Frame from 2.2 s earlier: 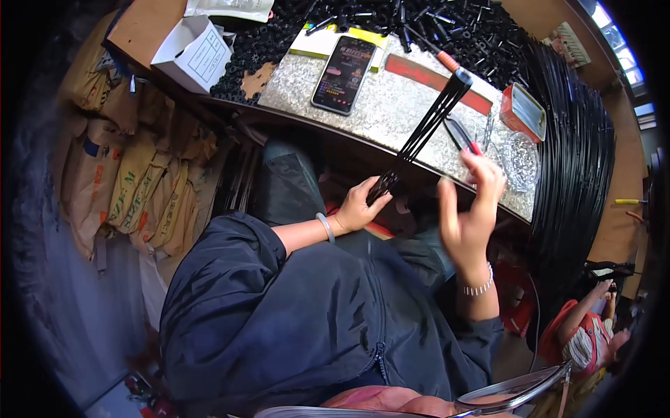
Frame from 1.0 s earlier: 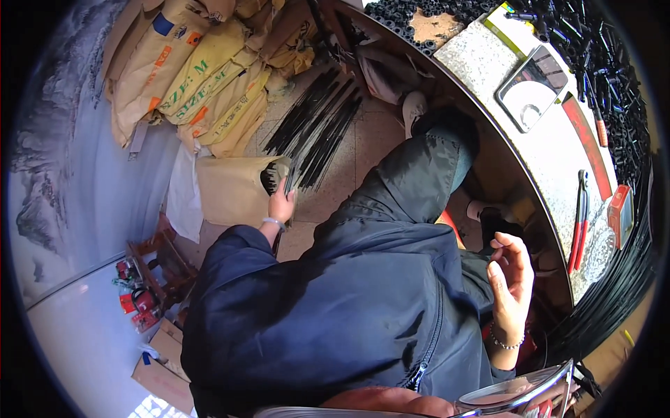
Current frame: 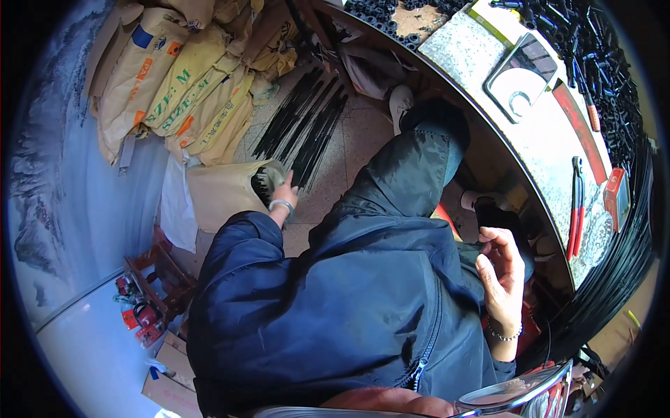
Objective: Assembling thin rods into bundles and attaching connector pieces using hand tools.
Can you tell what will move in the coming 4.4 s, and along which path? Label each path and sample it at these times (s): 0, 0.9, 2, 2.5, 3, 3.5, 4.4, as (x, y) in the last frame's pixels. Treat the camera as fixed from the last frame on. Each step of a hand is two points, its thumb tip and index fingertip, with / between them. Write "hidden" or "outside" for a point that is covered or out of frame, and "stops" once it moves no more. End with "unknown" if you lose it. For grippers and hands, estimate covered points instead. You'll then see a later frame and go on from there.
bundle of thin black rods: hidden hidden (635, 266) hidden hidden (630, 230) (621, 227)
left hand: (294, 187)/(288, 167) (407, 137)/(407, 137) (533, 213)/(532, 206) (535, 216)/(535, 214) (599, 241)/(640, 208) (647, 214)/(651, 198) (642, 221)/(646, 212)
right hand: (475, 262)/(483, 238) (598, 260)/(609, 265) (633, 281)/(628, 286) unknown

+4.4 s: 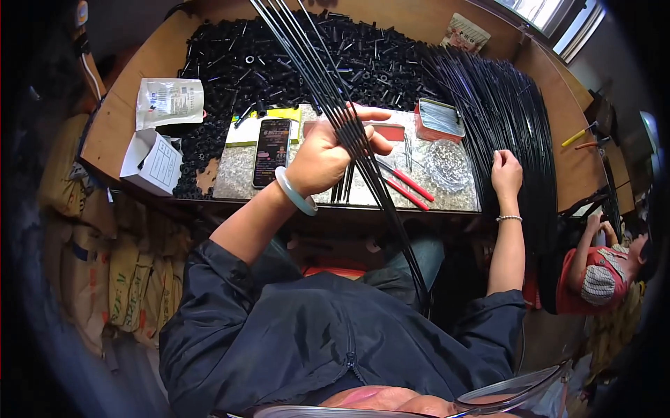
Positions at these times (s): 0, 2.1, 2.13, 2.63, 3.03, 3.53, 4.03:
bundle of thin black rods: (363, 159) (363, 169) (358, 170) (348, 183) (349, 199) (346, 200) (347, 195)
left hand: (372, 129)/(386, 115) (344, 125)/(358, 111) (336, 119)/(350, 104) (361, 210)/(368, 204) (345, 222)/(378, 213) (345, 214)/(377, 213) (350, 213)/(382, 215)
right hand: (498, 149)/(500, 153) (383, 234)/(379, 234) (374, 228)/(371, 227) (366, 226)/(372, 216) (518, 347)/(506, 318) (442, 248)/(452, 238) (439, 124)/(442, 123)

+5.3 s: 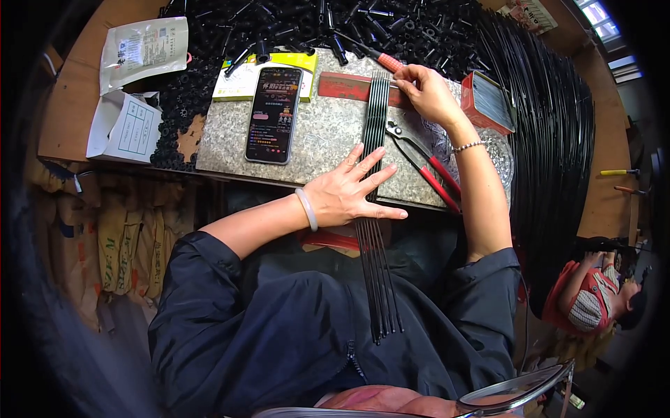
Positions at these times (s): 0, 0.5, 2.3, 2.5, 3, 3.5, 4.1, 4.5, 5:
short silver wire: (395, 80) (386, 79) (434, 70) (392, 75) (391, 78) (382, 77) (379, 79) (380, 79) (391, 92)
left hand: (368, 198)/(410, 214) (365, 205)/(409, 213) (365, 213)/(410, 210) stops
right hand: (398, 81)/(399, 79) (396, 82)/(395, 79) (440, 73)/(441, 71) (401, 75)/(407, 73) (397, 77)/(403, 78) (394, 74)/(398, 77) (392, 77)/(389, 72) (423, 60)/(427, 54) (485, 96)/(488, 94)

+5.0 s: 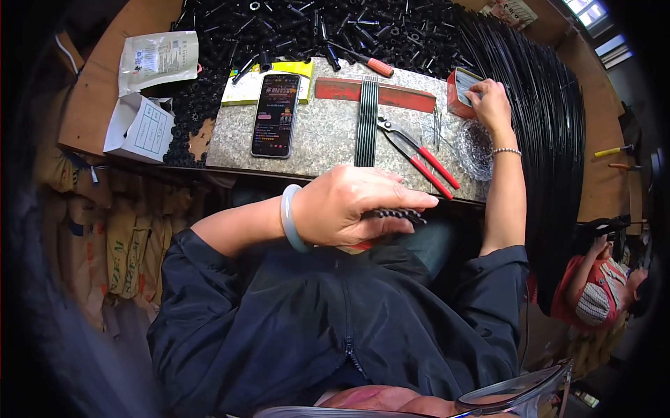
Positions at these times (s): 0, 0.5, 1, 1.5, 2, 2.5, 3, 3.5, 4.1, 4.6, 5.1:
bundle of thin black rods: (365, 159) (374, 153) (376, 159) (374, 159) (370, 152) (370, 151) (367, 147) (377, 180) (231, 203) (401, 230) (396, 220)
short silver wire: (368, 82) (381, 88) (384, 98) (382, 99) (375, 98) (374, 98) (368, 95) (351, 90) hidden hidden (408, 201)
short silver wire: hidden (477, 77) (435, 225) (417, 227) (403, 225) (399, 226) (375, 212) (481, 229) hidden hidden (397, 194)
left hand: (401, 231)/(427, 203) (404, 227)/(422, 206) (398, 225)/(415, 208) (395, 231)/(410, 214) (392, 230)/(404, 211) (393, 233)/(402, 212) (389, 234)/(406, 208) (364, 183)/(383, 132) (349, 237)/(342, 225) (414, 287)/(467, 268) (403, 311)/(448, 256)
right hand: (471, 91)/(474, 89) (484, 89)/(487, 87) (452, 230)/(459, 228) (435, 231)/(439, 226) (428, 229)/(432, 221) (429, 229)/(429, 224) (403, 262)/(419, 213) (382, 211)/(388, 210) (376, 313)/(402, 288) (343, 236)/(340, 235) (393, 207)/(372, 214)

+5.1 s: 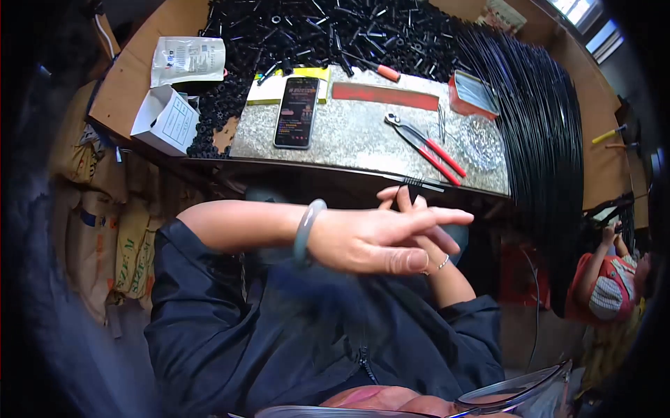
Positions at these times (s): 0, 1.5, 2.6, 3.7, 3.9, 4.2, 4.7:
bundle of thin black rods: (408, 204) (394, 248) (366, 287) (368, 286) stops
short silver wire: (419, 185) (413, 187) (385, 200) stops
short silver wire: (408, 179) (410, 179) (378, 194) (381, 190) stops
black tubular runner connector: hidden (394, 75) (361, 180) (368, 182) stops
black cap connector: hidden (381, 71) (335, 173) (335, 179) (324, 186) (328, 190) (336, 185)
left hand: (424, 250)/(459, 210) (406, 76)/(404, 82) (357, 175)/(366, 180) (361, 184)/(372, 180) (344, 184)/(369, 179) (359, 197)/(371, 182) (365, 200)/(374, 184)
right hand: (405, 191)/(386, 199) (401, 190)/(385, 192) (372, 214)/(361, 216) (371, 211)/(358, 210) (373, 212)/(359, 207) (371, 211)/(360, 204) (380, 209)/(362, 215)

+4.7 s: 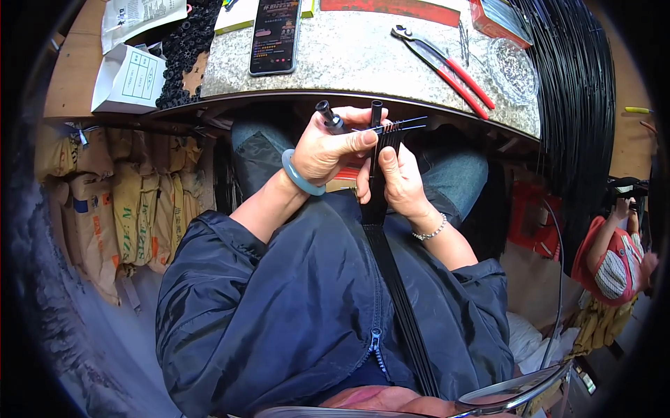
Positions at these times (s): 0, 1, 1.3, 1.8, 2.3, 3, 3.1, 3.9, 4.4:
short silver wire: (394, 124) (384, 126) (380, 122) (384, 121) stops
black tubular runner connector: (376, 115) (378, 116) (373, 113) (378, 129) stops
black cap connector: (330, 117) (337, 110) (330, 102) (378, 82) (381, 84) (380, 82) (380, 82) (384, 83) (379, 85)
left hand: (370, 136)/(381, 113) (368, 133)/(368, 131) (364, 119)/(372, 103) (378, 73)/(396, 81) (381, 79)/(396, 76) (379, 76)/(394, 69) (379, 75)/(394, 66) (382, 94)/(397, 88) (379, 99)/(394, 105)
right hand: (390, 147)/(366, 152) (398, 136)/(353, 163) (391, 135)/(365, 178) (394, 137)/(364, 175) (394, 133)/(365, 171) (394, 131)/(364, 169) (394, 131)/(364, 169) (394, 132)/(365, 170) (396, 136)/(366, 174)

